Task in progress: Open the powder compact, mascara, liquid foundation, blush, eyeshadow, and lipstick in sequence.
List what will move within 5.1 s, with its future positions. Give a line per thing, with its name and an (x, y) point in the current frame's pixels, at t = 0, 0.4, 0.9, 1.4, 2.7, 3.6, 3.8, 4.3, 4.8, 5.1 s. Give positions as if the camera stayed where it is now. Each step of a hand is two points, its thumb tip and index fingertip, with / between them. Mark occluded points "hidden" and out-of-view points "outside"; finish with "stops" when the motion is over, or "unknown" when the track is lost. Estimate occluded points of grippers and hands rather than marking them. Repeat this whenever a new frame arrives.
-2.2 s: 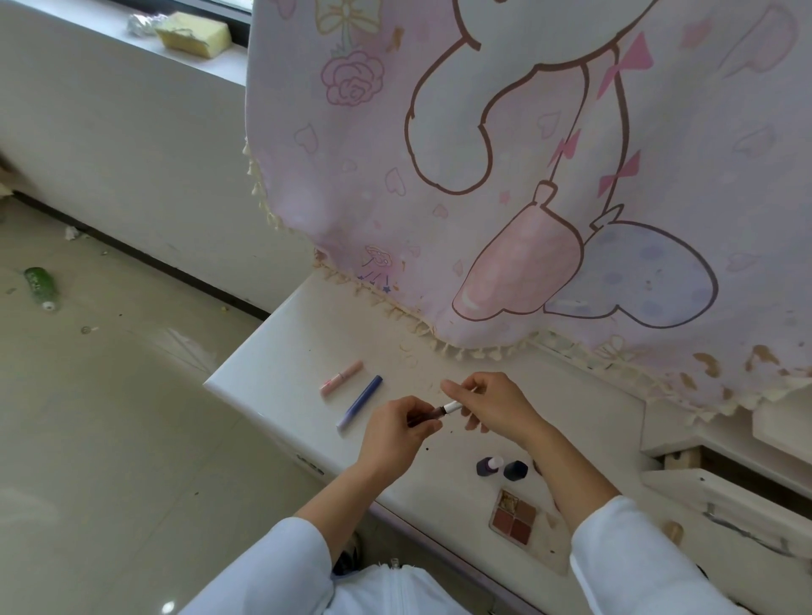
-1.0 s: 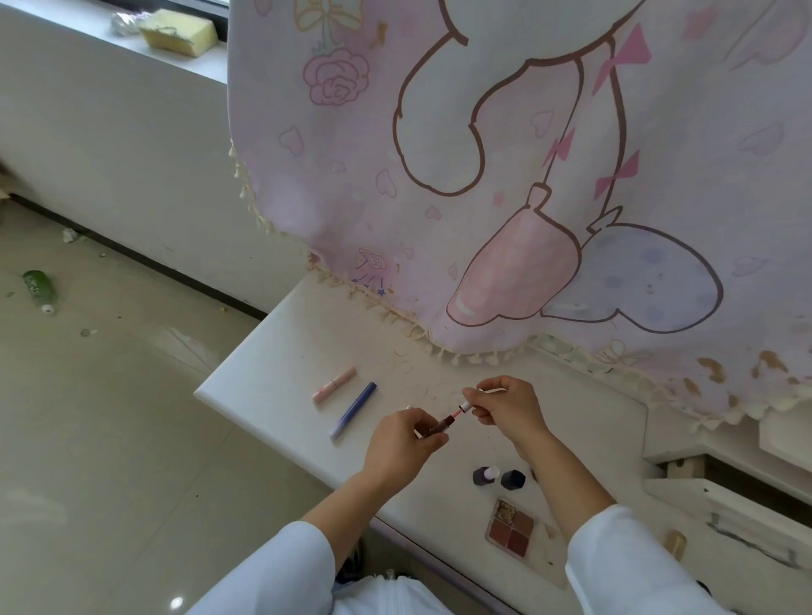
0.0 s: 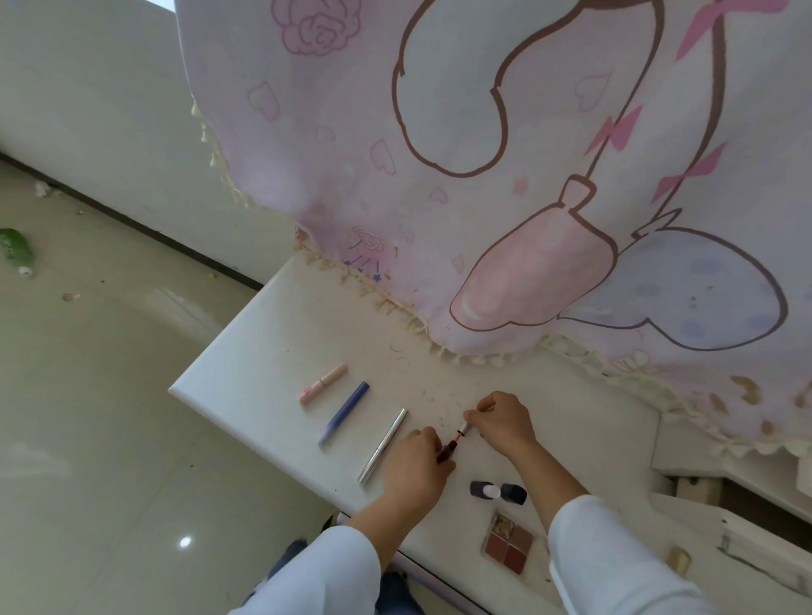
dark red lip gloss tube with silver cap: (448, 450) (438, 466) (432, 473) stops
silver mascara tube: (383, 446) (383, 446) (354, 473) (338, 473) (375, 499) (399, 486) (401, 480) (405, 462) (406, 441) (407, 431)
left hand: (450, 453)/(437, 444) (435, 435)/(420, 428) (372, 465)/(364, 469) (362, 418)/(358, 413) (400, 448)/(393, 448) (409, 447)/(408, 448) (409, 448)/(407, 449) (408, 443)/(407, 446) (405, 437)/(404, 439) (403, 440)/(400, 433)
right hand: (466, 412)/(476, 413) (460, 401)/(472, 395) (410, 431)/(394, 409) (386, 432)/(387, 436) (411, 412)/(417, 419) (417, 416)/(426, 429) (424, 433)/(420, 426) (424, 417)/(427, 412) (434, 402)/(440, 393) (432, 394)/(442, 391)

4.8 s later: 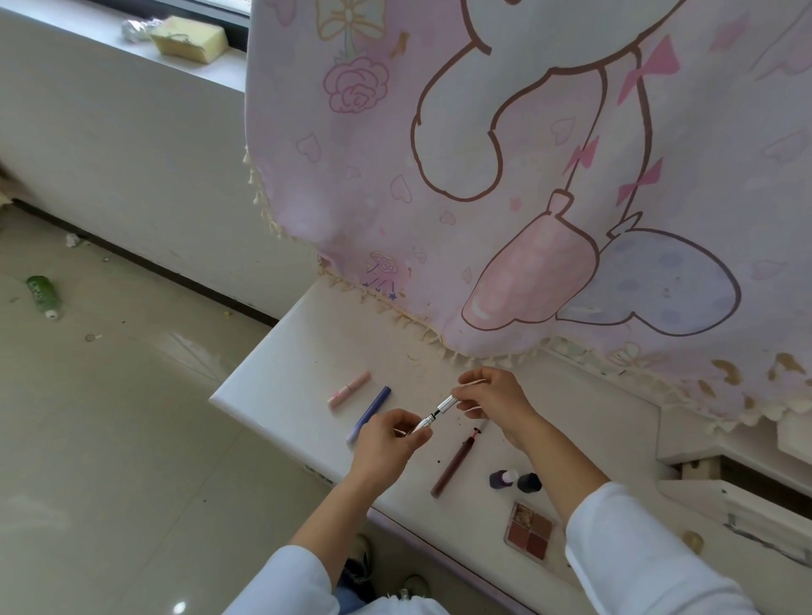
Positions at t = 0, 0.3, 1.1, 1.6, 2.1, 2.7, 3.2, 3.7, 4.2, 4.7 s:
silver mascara tube: (434, 415) (433, 417) (430, 428) (432, 424) (421, 441) stops
blue makeup pen: (370, 411) (370, 411) (370, 411) (370, 411) (367, 411) (378, 402) (384, 422) (354, 373) (342, 361) (355, 356)
left hand: (430, 423)/(429, 425) (427, 429)/(424, 424) (423, 431)/(421, 429) (423, 418)/(414, 413) (363, 423)/(352, 417) (375, 413)/(373, 415) (396, 421)/(384, 425) (363, 375)/(353, 381) (352, 365)/(344, 369) (362, 359)/(353, 362)
right hand: (453, 392)/(457, 385) (451, 388)/(459, 386) (443, 391)/(452, 393) (439, 385)/(449, 386) (392, 395)/(390, 377) (399, 374)/(402, 375) (400, 388)/(404, 398) (369, 348)/(379, 366) (365, 350)/(364, 357) (377, 345)/(379, 344)

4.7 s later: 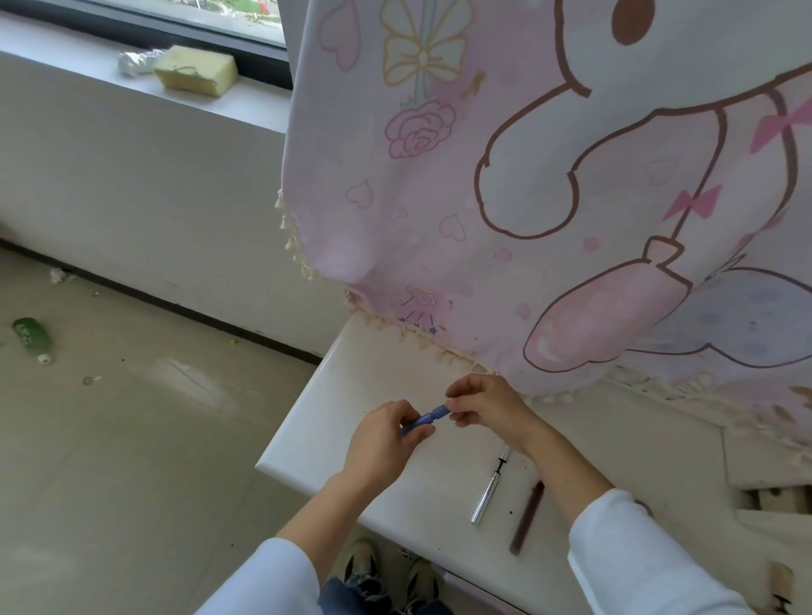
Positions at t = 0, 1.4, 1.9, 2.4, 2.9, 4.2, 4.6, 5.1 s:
blue makeup pen: (426, 418) (446, 431) (453, 446) (456, 454) (454, 454) (443, 470) stops
pink lipstick tube: (406, 439) (406, 439) (406, 439) (406, 439) (406, 439) (403, 440) (405, 427) (410, 412)
left hand: (431, 417)/(418, 420) (442, 434)/(436, 433) (450, 458)/(443, 458) (453, 463)/(446, 468) (456, 462)/(444, 458) (395, 438)/(390, 440) (401, 429)/(408, 425) (412, 403)/(420, 415)
right hand: (443, 400)/(445, 399) (463, 407)/(463, 397) (467, 420)/(471, 412) (469, 429)/(475, 428) (465, 421)/(474, 420) (418, 429)/(413, 421) (411, 417)/(411, 415) (412, 402)/(420, 403)

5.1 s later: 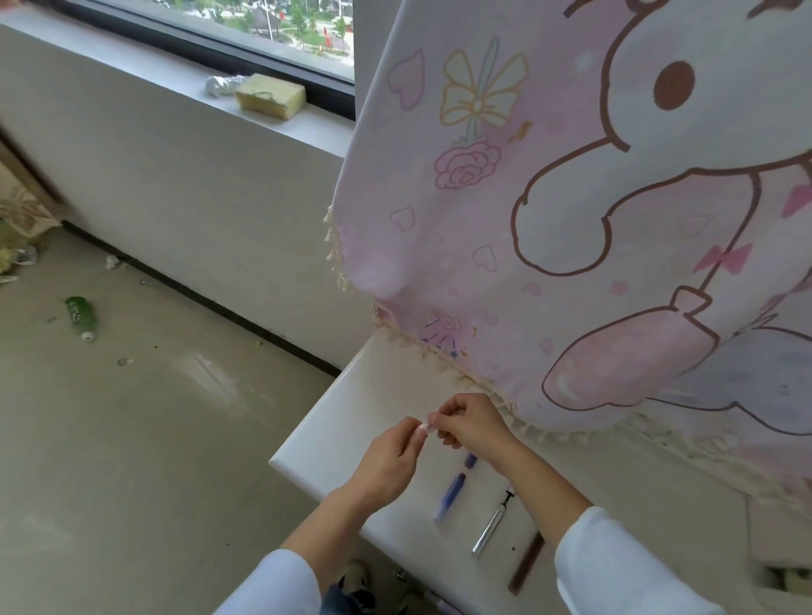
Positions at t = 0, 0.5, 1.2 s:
left hand: (428, 420)/(434, 433) (431, 417)/(437, 425) (416, 429)/(421, 419)
right hand: (427, 419)/(434, 422) (430, 411)/(437, 416) (445, 410)/(449, 410)

